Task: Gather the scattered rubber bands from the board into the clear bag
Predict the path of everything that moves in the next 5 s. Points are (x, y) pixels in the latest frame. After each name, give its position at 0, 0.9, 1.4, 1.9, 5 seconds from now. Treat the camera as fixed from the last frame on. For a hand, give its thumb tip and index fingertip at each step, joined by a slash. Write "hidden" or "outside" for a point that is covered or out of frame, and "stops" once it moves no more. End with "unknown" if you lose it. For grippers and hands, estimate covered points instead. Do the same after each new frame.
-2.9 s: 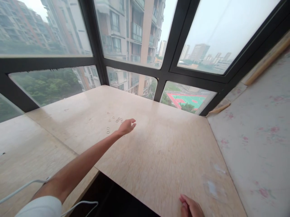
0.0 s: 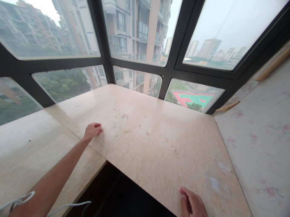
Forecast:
left hand: (104, 127)/(103, 126) (126, 116)/(125, 117) (142, 119)/(142, 119) (149, 125)/(151, 124) (133, 131)/(132, 131)

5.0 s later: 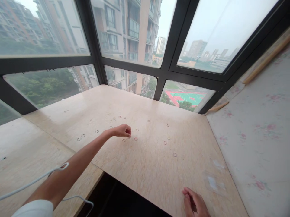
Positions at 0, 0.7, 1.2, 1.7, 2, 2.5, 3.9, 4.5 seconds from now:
left hand: (131, 137)/(130, 137) (173, 158)/(176, 158) (179, 168)/(182, 167) (181, 174)/(181, 173) (180, 176)/(181, 175) (179, 176)/(181, 176) (178, 172)/(179, 172) (175, 168)/(174, 166)
right hand: (186, 195)/(184, 190) (188, 197)/(185, 192) (191, 198)/(185, 192) (195, 202)/(188, 194) (194, 202)/(187, 194) (186, 173)/(185, 163) (182, 174)/(182, 161) (190, 198)/(187, 197)

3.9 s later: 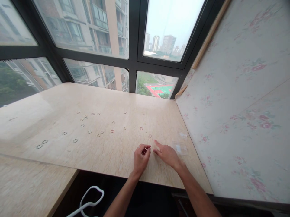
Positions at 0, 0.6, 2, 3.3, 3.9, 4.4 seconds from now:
red rubber band: (150, 136) (150, 136) (150, 136) (179, 143) hidden hidden
left hand: (149, 148)/(151, 148) (146, 145)/(146, 145) (133, 149)/(133, 147) (135, 148)/(134, 145) (138, 148)/(137, 146) (144, 137)/(143, 136)
right hand: (155, 149)/(155, 140) (158, 163)/(156, 164) (153, 137)/(152, 135) (181, 142)/(179, 142) (180, 152)/(179, 154) (182, 156)/(179, 155)

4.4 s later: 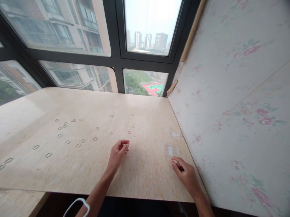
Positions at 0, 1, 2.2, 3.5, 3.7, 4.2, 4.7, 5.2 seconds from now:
red rubber band: (129, 132) (156, 141) (167, 147) hidden hidden hidden hidden hidden
red rubber band: (95, 139) (95, 139) (95, 139) (94, 141) (97, 144) (108, 140) (163, 147) (173, 147)
left hand: (129, 144)/(129, 143) (154, 139)/(156, 141) (138, 143)/(141, 143) (130, 145)/(133, 143) (130, 145)/(133, 143) (127, 141)/(132, 140) (130, 141)/(132, 141) (130, 139)/(130, 139)
right hand: (173, 162)/(171, 160) (173, 161)/(171, 160) (174, 164)/(173, 163) (92, 141)/(95, 140) (95, 143)/(98, 142) (107, 141)/(107, 140) (162, 149)/(165, 152) (174, 146)/(175, 148)

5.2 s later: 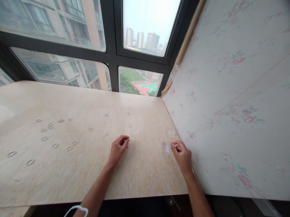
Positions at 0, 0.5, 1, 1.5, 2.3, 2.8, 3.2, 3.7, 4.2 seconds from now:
red rubber band: (106, 115) (106, 115) (106, 115) (106, 115) (105, 116) (117, 119) (128, 121) (141, 124) hidden
left hand: (129, 139)/(129, 139) (128, 139)/(129, 139) (121, 142)/(122, 141) (78, 141)/(82, 137) (104, 118)/(105, 115) (108, 116)/(108, 117) (108, 117)/(109, 120) (140, 125)/(140, 125) unknown
right hand: (172, 144)/(173, 145) (170, 153)/(168, 151) (163, 163)/(161, 161) (162, 164)/(161, 161) unknown

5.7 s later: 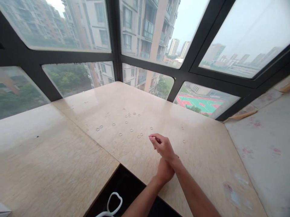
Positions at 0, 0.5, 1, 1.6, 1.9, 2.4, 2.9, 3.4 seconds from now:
red rubber band: (135, 113) (135, 113) (137, 115) (141, 116) (153, 121) (204, 165) (263, 198) hidden
left hand: (176, 160)/(178, 160) (177, 162)/(177, 166) (178, 162)/(177, 166) (176, 159)/(178, 163) (176, 156)/(179, 160) (178, 154)/(179, 157) (181, 157)/(179, 156) (182, 157)/(180, 156)
right hand: (152, 137)/(149, 138) (136, 116)/(134, 114) (136, 115)/(137, 116) (141, 115)/(141, 117) (153, 120)/(154, 122) (208, 167)/(205, 166) (269, 201)/(261, 197) (260, 202)/(251, 194)

